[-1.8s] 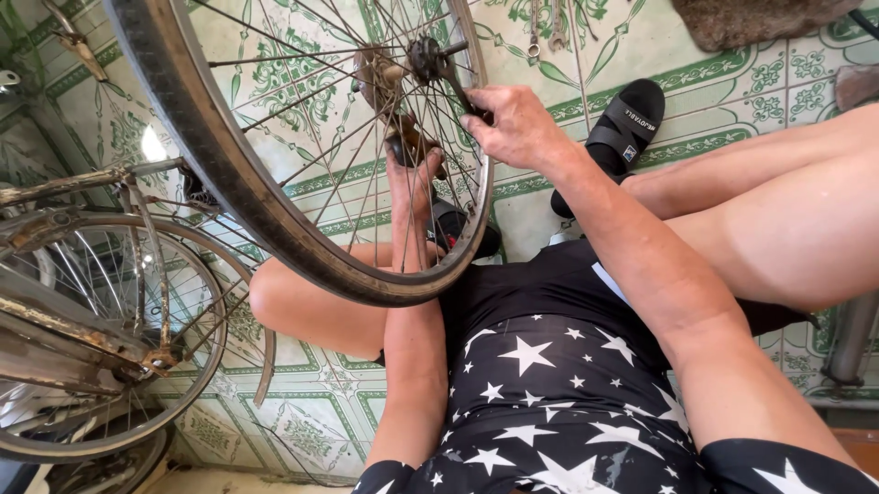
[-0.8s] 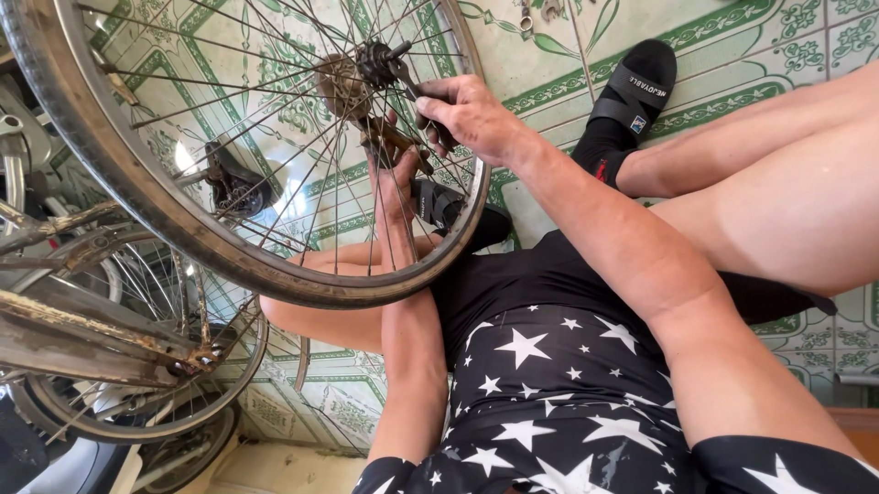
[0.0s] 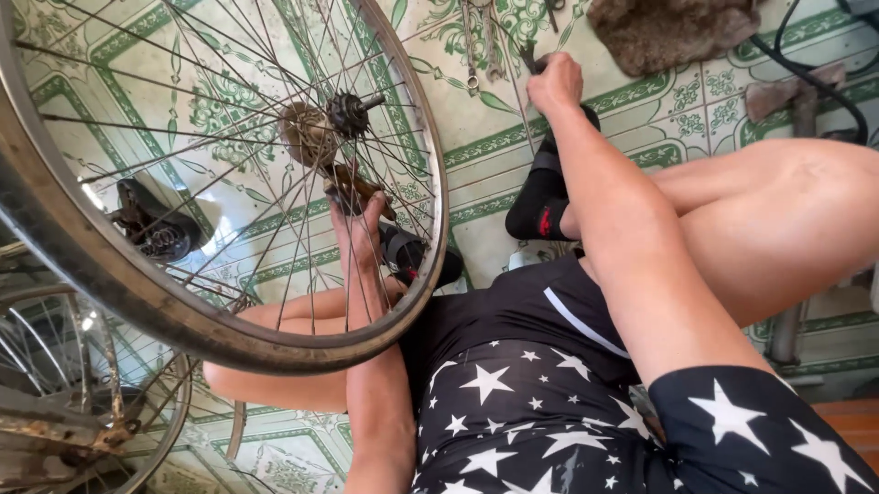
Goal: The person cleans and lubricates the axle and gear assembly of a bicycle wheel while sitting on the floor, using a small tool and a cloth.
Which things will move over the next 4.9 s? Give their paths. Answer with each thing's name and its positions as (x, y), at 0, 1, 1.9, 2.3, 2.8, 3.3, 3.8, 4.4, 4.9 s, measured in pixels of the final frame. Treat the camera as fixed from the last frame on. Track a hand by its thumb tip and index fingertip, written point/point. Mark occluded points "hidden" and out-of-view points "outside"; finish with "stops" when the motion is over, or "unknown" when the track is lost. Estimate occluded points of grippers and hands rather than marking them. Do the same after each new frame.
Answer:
bicycle wheel: (319, 129) (330, 126) (310, 122) (314, 126) (316, 126) (338, 122) (352, 111) (363, 102) (357, 113)
locking pliers: (349, 188) (355, 186) (343, 184) (345, 188) (347, 189) (361, 185) (375, 172) (386, 168) (383, 175)
silver combination wrench: (468, 48) (449, 76) (394, 158) (392, 131) hidden hidden hidden (421, 177) (432, 148)
left hand: (378, 194)/(354, 175) (385, 192)/(352, 161) (374, 196)/(343, 165) (376, 198)/(344, 164) (377, 198)/(355, 178) (395, 193)/(374, 179) (406, 190)/(378, 173) (413, 186)/(385, 169) (410, 185)/(377, 170)
right hand: (537, 78)/(536, 67) (466, 104)/(470, 101) (400, 161)/(394, 149) (400, 127)/(388, 109) unknown

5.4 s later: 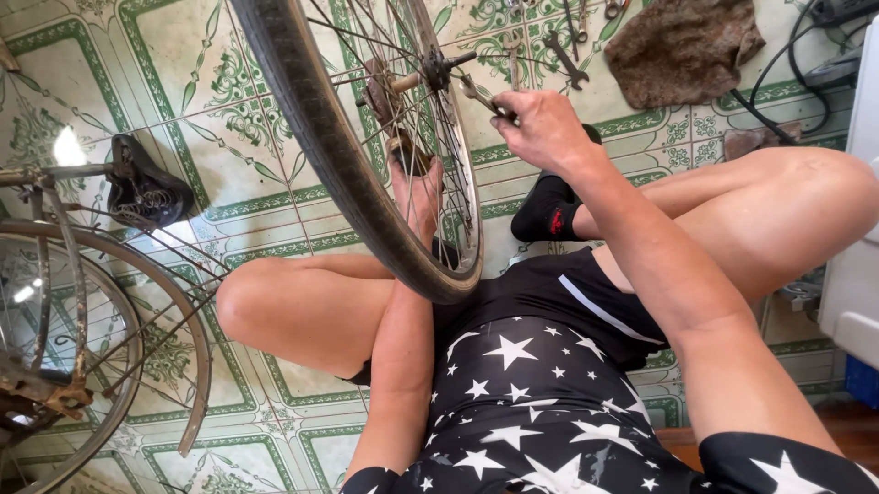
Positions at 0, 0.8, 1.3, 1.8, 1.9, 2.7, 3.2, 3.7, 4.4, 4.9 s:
bicycle wheel: (398, 86) (402, 88) (415, 80) (414, 82) (416, 76) (418, 74) (418, 70) (414, 72) (408, 76) (425, 70)
locking pliers: (407, 148) (415, 155) (421, 147) (421, 149) (425, 144) (389, 105) (407, 124) (423, 141) (410, 126) (401, 115)
silver combination wrench: (492, 104) (479, 79) (513, 59) (546, 39) (552, 36) (482, 104) (481, 100) (483, 23) (496, 98) (468, 75)
left hand: (437, 159)/(409, 141) (435, 162)/(420, 147) (431, 164)/(420, 148) (432, 166)/(425, 150) (431, 168)/(425, 152) (408, 136)/(419, 124) (442, 157)/(435, 145) (431, 162)/(431, 157) (400, 139)/(415, 134) (437, 143)/(422, 132)
right hand: (496, 121)/(495, 105) (470, 89)/(463, 74) unknown

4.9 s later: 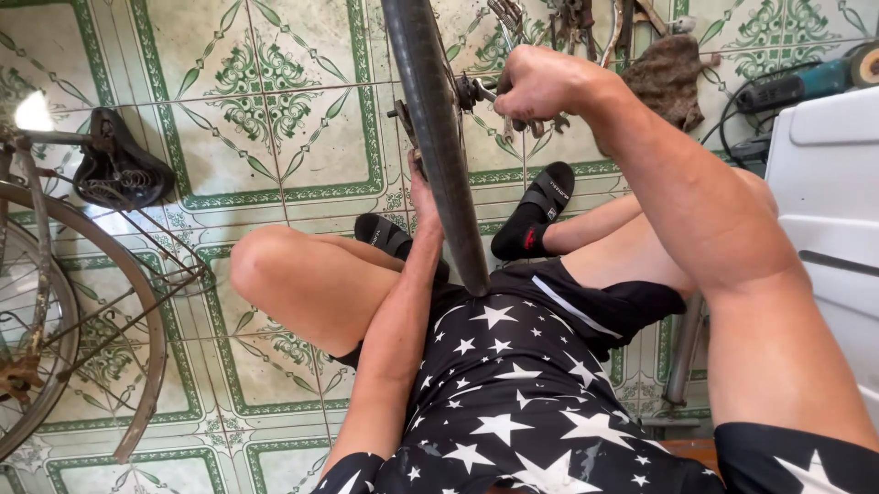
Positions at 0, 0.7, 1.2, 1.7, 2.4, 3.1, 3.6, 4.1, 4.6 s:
locking pliers: (409, 137) (416, 140) (425, 153) (435, 166) (426, 164) (428, 159) (417, 139) (418, 137) (422, 148)
silver combination wrench: (494, 99) (498, 118) (500, 136) (498, 124) (489, 81) (514, 65) (525, 129) (512, 128) (501, 136)
left hand: (441, 165)/(425, 155) (452, 171)/(415, 152) (457, 184)/(454, 178) (448, 179)/(436, 165) (437, 171)/(425, 155) (425, 170)/(428, 162) (441, 167)/(418, 146) (452, 171)/(414, 149) (454, 172)/(445, 167)
right hand: (505, 106)/(517, 108) (495, 127)/(500, 133) (500, 152)/(501, 136) (495, 133)/(496, 111) (493, 85)/(485, 68) (519, 77)/(523, 66) (530, 134)/(529, 129) (510, 132)/(515, 130) (498, 141)/(501, 144)

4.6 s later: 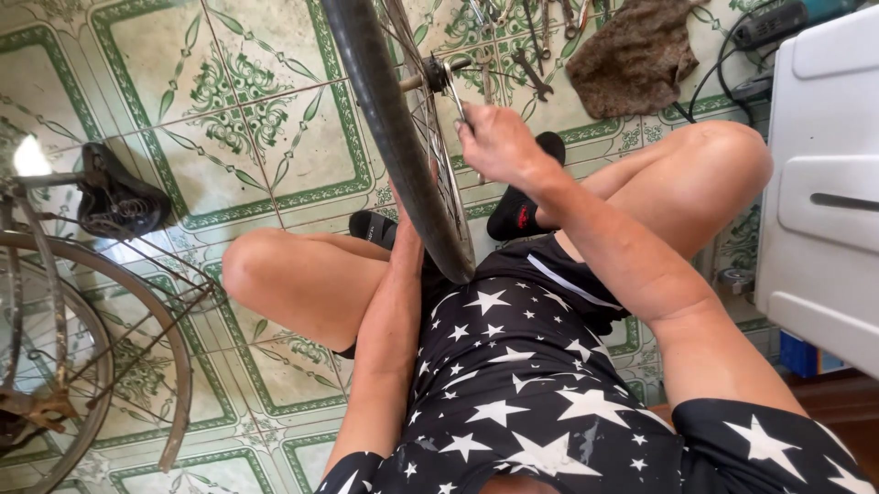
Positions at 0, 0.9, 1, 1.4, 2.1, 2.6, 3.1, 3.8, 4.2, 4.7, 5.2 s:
bicycle wheel: (405, 85) (397, 92) (395, 94) (385, 100) (405, 80) (414, 86) (415, 82) (402, 82) (410, 84) (399, 80) (398, 81)
locking pliers: (392, 135) (402, 155) (399, 157) (397, 162) (378, 111) (387, 120) (393, 125) hidden hidden (407, 143) (414, 148)
silver combination wrench: (463, 115) (460, 76) (455, 69) (444, 57) (498, 121) (475, 93) (468, 106) (463, 105) (466, 69) (458, 32) (494, 83)
left hand: (426, 157)/(417, 153) (396, 158)/(407, 156) (392, 159)/(404, 158) (390, 163)/(397, 157) (403, 145)/(400, 132) (426, 147)/(398, 131) (443, 155)/(386, 134) (425, 153)/(420, 154) (398, 145)/(415, 145) (398, 150)/(407, 147) (414, 158)/(410, 150)
right hand: (459, 122)/(465, 124) (455, 81)/(451, 70) (458, 71)/(451, 54) (450, 54)/(443, 39) (491, 126)/(488, 114) (479, 97)/(485, 91) (467, 109)/(483, 109) (458, 113)/(454, 90) (460, 74)/(450, 59) (471, 19)/(452, 5) (511, 94)/(502, 86)

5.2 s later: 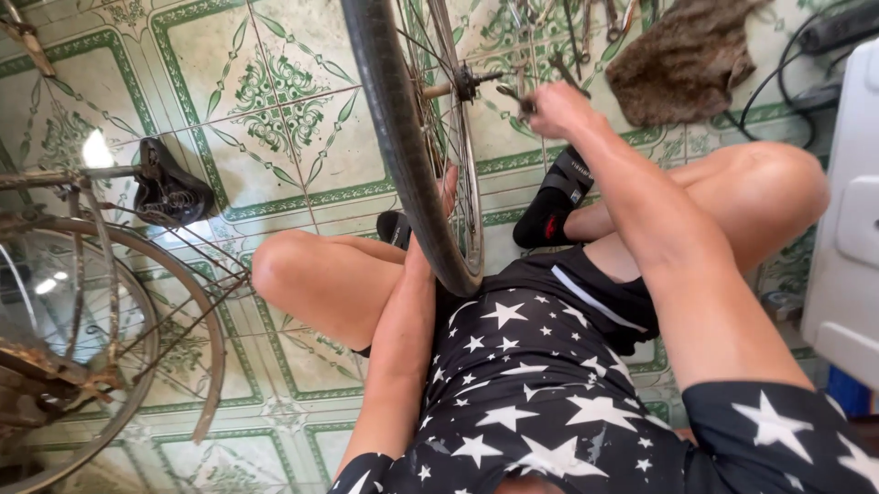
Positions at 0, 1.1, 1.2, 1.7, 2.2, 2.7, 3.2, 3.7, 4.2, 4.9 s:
bicycle wheel: (426, 93) (458, 98) (461, 95) (436, 93) (478, 64) (434, 106) (426, 97) (432, 104) stops
locking pliers: (437, 158) (427, 142) (431, 142) (416, 138) (434, 149) hidden hidden hidden hidden hidden
silver combination wrench: (519, 99) (489, 108) (499, 126) (490, 112) (482, 100) (475, 89) (511, 149) (515, 152) (496, 123) (480, 82)
left hand: (435, 167)/(433, 159) (466, 166)/(422, 144) (465, 166)/(428, 144) (445, 166)/(404, 142) (454, 166)/(428, 147) (424, 166)/(432, 154) (430, 167)/(431, 168) (419, 161)/(425, 152) (405, 158)/(435, 163) (443, 178)/(436, 175)
right hand: (536, 111)/(527, 103) (491, 116)/(513, 118) (486, 126)/(508, 127) (498, 143)/(504, 135) (483, 140)/(483, 132) (486, 98)/(472, 74) (507, 145)/(510, 141) (507, 156)/(510, 143) (489, 131)/(488, 122) (487, 89)/(476, 76)

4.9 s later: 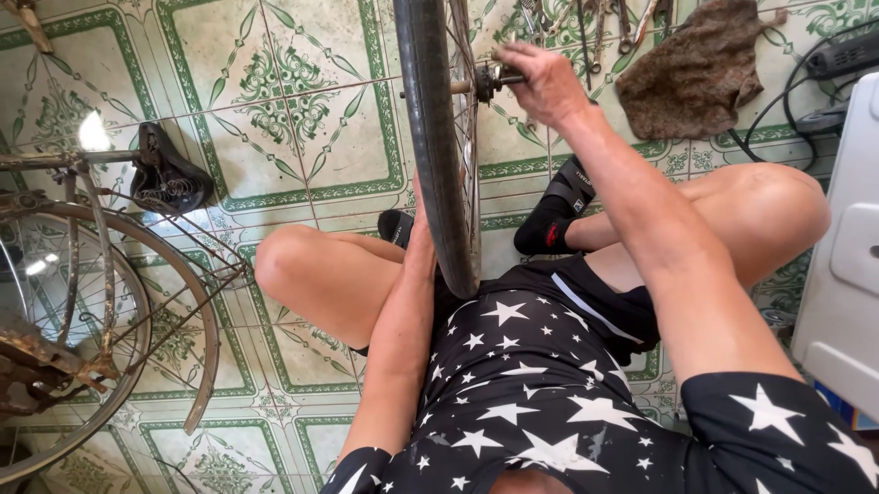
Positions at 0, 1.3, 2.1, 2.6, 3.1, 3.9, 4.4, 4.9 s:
bicycle wheel: (450, 91) (453, 84) (472, 82) (463, 82) (434, 88) (438, 81) (451, 82) (459, 82)
locking pliers: hidden (425, 122) (434, 127) (427, 128) (444, 148) (440, 141) (428, 125) (433, 131)
silver combination wrench: (500, 66) (526, 124) (510, 137) (499, 127) (497, 92) (521, 51) (539, 131) (517, 124)
left hand: (455, 165)/(448, 161) (463, 157)/(419, 131) (468, 156)/(419, 129) (469, 157)/(417, 133) (455, 167)/(441, 150) (449, 165)/(433, 146) (466, 158)/(420, 135) (483, 157)/(423, 134)
right hand: (507, 73)/(496, 59) (518, 130)/(522, 109) (494, 134)/(496, 116) (497, 133)/(499, 101) (487, 91)/(481, 73) (518, 53)/(511, 39) (531, 136)/(536, 119) (508, 128)/(516, 113)

